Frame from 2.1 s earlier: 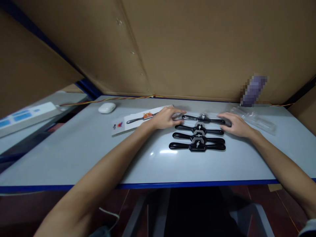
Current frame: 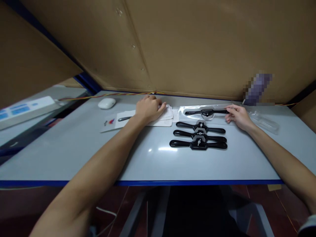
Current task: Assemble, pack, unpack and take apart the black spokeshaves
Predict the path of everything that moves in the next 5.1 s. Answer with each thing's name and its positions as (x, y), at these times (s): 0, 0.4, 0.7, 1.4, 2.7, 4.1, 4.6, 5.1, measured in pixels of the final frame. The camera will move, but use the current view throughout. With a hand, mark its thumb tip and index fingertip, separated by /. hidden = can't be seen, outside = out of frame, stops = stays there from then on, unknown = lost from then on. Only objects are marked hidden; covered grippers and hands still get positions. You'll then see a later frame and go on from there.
printed backing card: (138, 118) (143, 113) (148, 116) (150, 117) (153, 117) (170, 113) (171, 113) (174, 113)
left hand: (166, 104)/(163, 106) (172, 102)/(168, 101) (175, 107)/(174, 107) (175, 109)/(175, 111) (180, 110)/(180, 109) (152, 97)/(144, 106) (150, 90)/(148, 100) (157, 92)/(156, 104)
right hand: (225, 109)/(225, 108) (225, 109)/(226, 104) (225, 109)/(227, 104) (226, 110)/(228, 105) (223, 109)/(226, 105) (229, 108)/(230, 104) stops

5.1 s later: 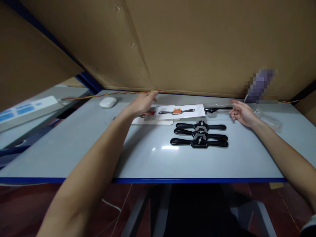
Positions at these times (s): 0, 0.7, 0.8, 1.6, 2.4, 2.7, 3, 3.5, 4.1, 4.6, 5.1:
black spokeshave: (212, 109) (213, 109) (213, 110) (219, 110) hidden hidden hidden hidden (205, 104) (204, 104) (200, 98)
clear plastic blister shell: (212, 111) (213, 111) (214, 111) (221, 112) hidden hidden hidden hidden (204, 102) (204, 102) (200, 97)
printed backing card: (175, 111) (176, 107) (177, 107) (186, 109) (201, 111) (208, 112) (207, 111) (208, 105) (204, 106) (203, 106) (199, 100)
printed backing card: (147, 120) (147, 120) (147, 120) (147, 120) (147, 120) (147, 120) (147, 120) (147, 120) (147, 120) (147, 120) (145, 114)
left hand: (157, 91)/(157, 102) (156, 96)/(150, 103) (158, 97)/(152, 101) (168, 100)/(162, 97) (180, 108)/(179, 103) (186, 113)/(186, 107) (185, 113)/(185, 106) (176, 104)/(176, 98) (169, 104)/(169, 102) (172, 106)/(173, 102) (172, 106)/(171, 103)
right hand: (232, 104)/(231, 102) (231, 110)/(230, 105) (231, 110)/(230, 105) (232, 107)/(230, 105) (226, 107)/(231, 104) (224, 109)/(228, 106) (224, 108)/(227, 108) (227, 106)/(227, 106) (224, 112)/(220, 104) (224, 112)/(221, 108) (218, 117)/(212, 115)

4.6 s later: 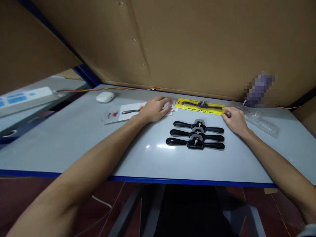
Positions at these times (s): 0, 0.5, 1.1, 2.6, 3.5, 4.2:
black spokeshave: (203, 105) (199, 98) stops
black spokeshave: (199, 126) (199, 126) (199, 126) (199, 126) (206, 117) (202, 116)
clear plastic blister shell: (203, 103) (199, 98) stops
clear plastic blister shell: (258, 120) (258, 120) (258, 120) (200, 121) (203, 111) (202, 111)
printed backing card: (201, 107) (198, 100) stops
printed backing card: (138, 112) (140, 112) (142, 110) (145, 110) stops
left hand: (171, 105)/(172, 101) (171, 105)/(170, 102) (173, 106)/(173, 104) (186, 127)/(184, 124) (186, 113)/(190, 114) (181, 103)/(180, 93)
right hand: (223, 114)/(220, 111) (216, 119)/(211, 117) (214, 118)/(211, 113) (211, 127)/(207, 116) (218, 121)/(215, 116) (212, 125)/(210, 121)

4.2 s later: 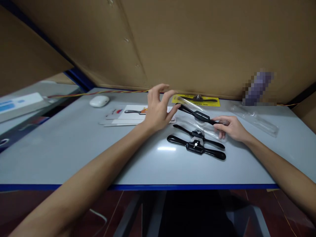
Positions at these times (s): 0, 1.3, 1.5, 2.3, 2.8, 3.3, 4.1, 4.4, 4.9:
black spokeshave: (201, 117) (204, 117) (203, 117) (206, 115) (206, 115) (204, 116) (206, 116) (206, 116) (209, 116)
clear plastic blister shell: (201, 113) (203, 117) (203, 118) (205, 116) (205, 116) (204, 118) (206, 118) (207, 118) (209, 118)
printed backing card: (141, 113) (140, 113) (142, 114) (145, 115) (146, 117) (160, 120) (162, 116) (162, 116) (170, 115)
left hand: (179, 104)/(177, 94) (171, 108)/(170, 103) (172, 110)/(171, 106) (175, 112)/(175, 109) (175, 112)/(176, 110) (185, 110)/(188, 105) (146, 97)/(139, 103) (148, 98)/(137, 109) (157, 98)/(148, 96)
right hand: (212, 126)/(209, 122) (222, 115)/(221, 112) (222, 115)/(221, 110) (223, 115)/(224, 105) (223, 115)/(223, 106) (221, 117)/(220, 107) (228, 117)/(231, 105) (228, 115)/(233, 103) (227, 116)/(229, 106)

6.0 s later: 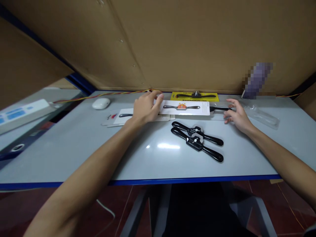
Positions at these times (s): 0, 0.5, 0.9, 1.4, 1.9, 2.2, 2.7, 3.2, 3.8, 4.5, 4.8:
black spokeshave: (213, 109) (217, 108) (226, 109) hidden hidden hidden hidden (198, 107) stops
clear plastic blister shell: (214, 111) (218, 111) (226, 112) hidden hidden hidden hidden (198, 105) stops
clear plastic blister shell: (260, 116) (260, 116) (260, 116) (260, 116) (260, 116) (260, 116) (260, 116) (260, 116) (260, 116) (251, 110) (250, 111)
printed backing card: (179, 107) (183, 108) (191, 108) (203, 109) (197, 105) (197, 105) (200, 108) (198, 109) stops
right hand: (224, 112)/(226, 100) (223, 114)/(225, 100) (222, 114)/(224, 100) (221, 114)/(223, 98) (220, 111)/(225, 94) (220, 110)/(222, 102) (223, 108)/(225, 104) (224, 110)/(219, 110) (215, 116)/(211, 108) (244, 104)/(247, 104) (245, 112)/(248, 105)

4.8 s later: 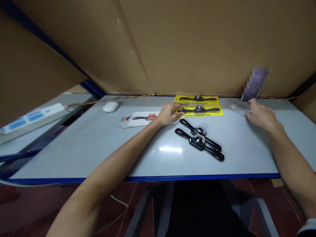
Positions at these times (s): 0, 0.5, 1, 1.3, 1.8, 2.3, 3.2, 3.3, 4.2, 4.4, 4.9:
clear plastic blister shell: (249, 113) (233, 100) (216, 105) (206, 118) (204, 119) (203, 119) (201, 119) (201, 119) (198, 117) (199, 121) (199, 125)
printed backing card: (148, 118) (148, 118) (148, 118) (148, 118) (146, 122) (147, 132) (146, 134) (146, 133) (137, 133) stops
left hand: (184, 113)/(185, 109) (182, 107)/(181, 99) (178, 111)/(177, 108) (179, 112)/(178, 104) (178, 108)/(173, 102) (176, 109)/(170, 113) (178, 115)/(180, 115) (180, 115)/(181, 115) (183, 116)/(180, 118) (182, 122)/(184, 112) (188, 126)/(191, 111)
right hand: (245, 114)/(247, 107) (236, 104)/(238, 98) (223, 113)/(223, 107) (218, 119)/(217, 114) (220, 121)/(215, 115) (218, 122)/(216, 115) (218, 119)/(215, 113) (218, 119)/(215, 113) (218, 119)/(220, 114) (216, 123)/(220, 121) (212, 129)/(215, 127)

